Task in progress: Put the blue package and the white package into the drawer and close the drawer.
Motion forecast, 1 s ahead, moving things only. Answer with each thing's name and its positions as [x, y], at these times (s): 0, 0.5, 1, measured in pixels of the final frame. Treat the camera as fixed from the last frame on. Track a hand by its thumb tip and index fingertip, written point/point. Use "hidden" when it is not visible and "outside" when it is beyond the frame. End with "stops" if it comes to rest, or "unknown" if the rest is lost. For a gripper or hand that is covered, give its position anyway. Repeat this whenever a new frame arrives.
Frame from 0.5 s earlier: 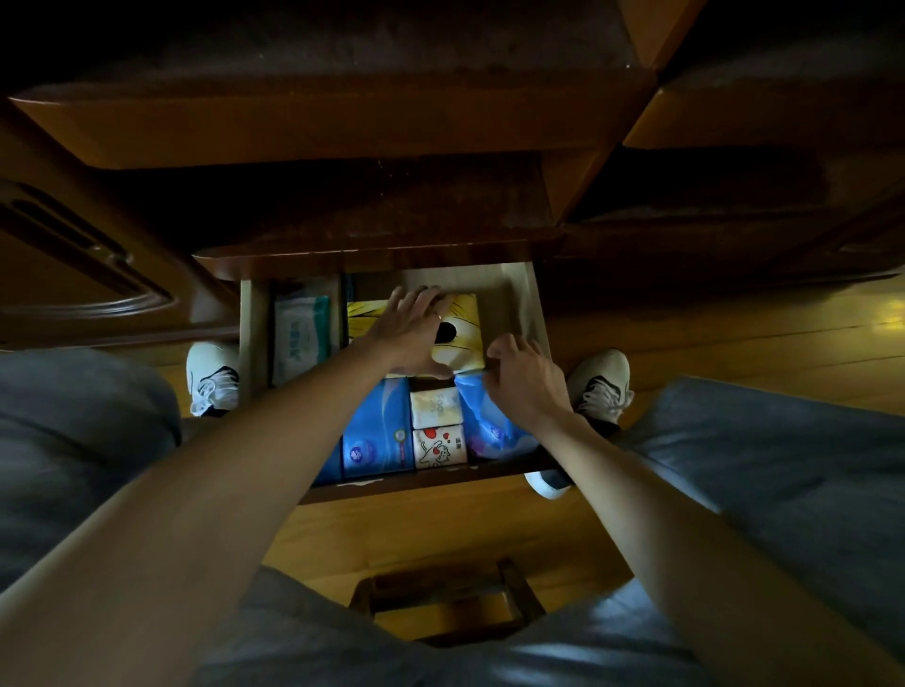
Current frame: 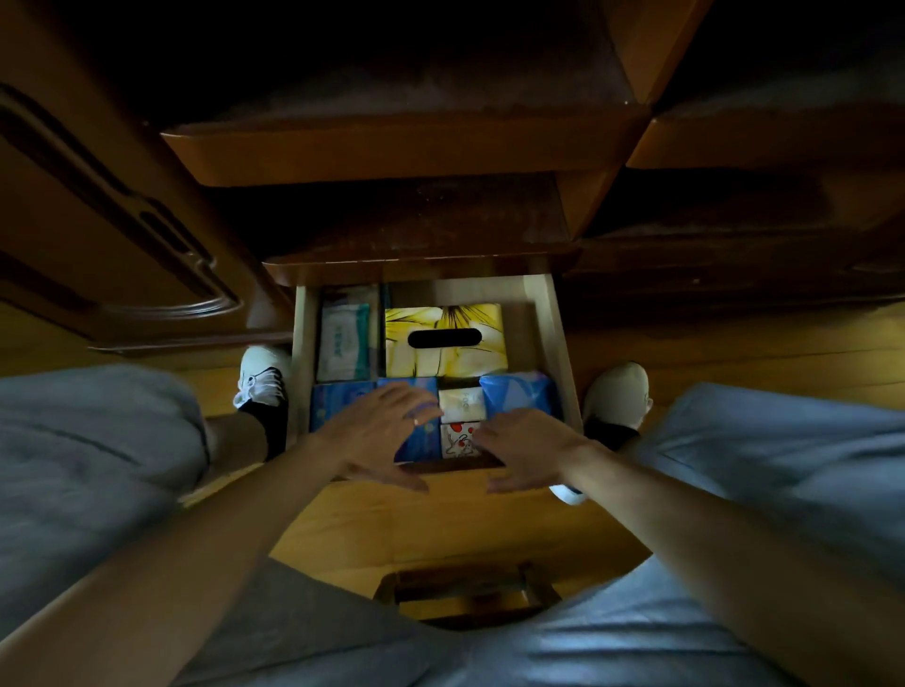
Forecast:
wooden drawer: [431, 377] [431, 356] [429, 286]
left hand: [434, 487]/[440, 403] [401, 434]/[421, 352] [382, 321]/[375, 276]
right hand: [480, 480]/[477, 440] [482, 426]/[475, 384] [492, 303]/[493, 305]

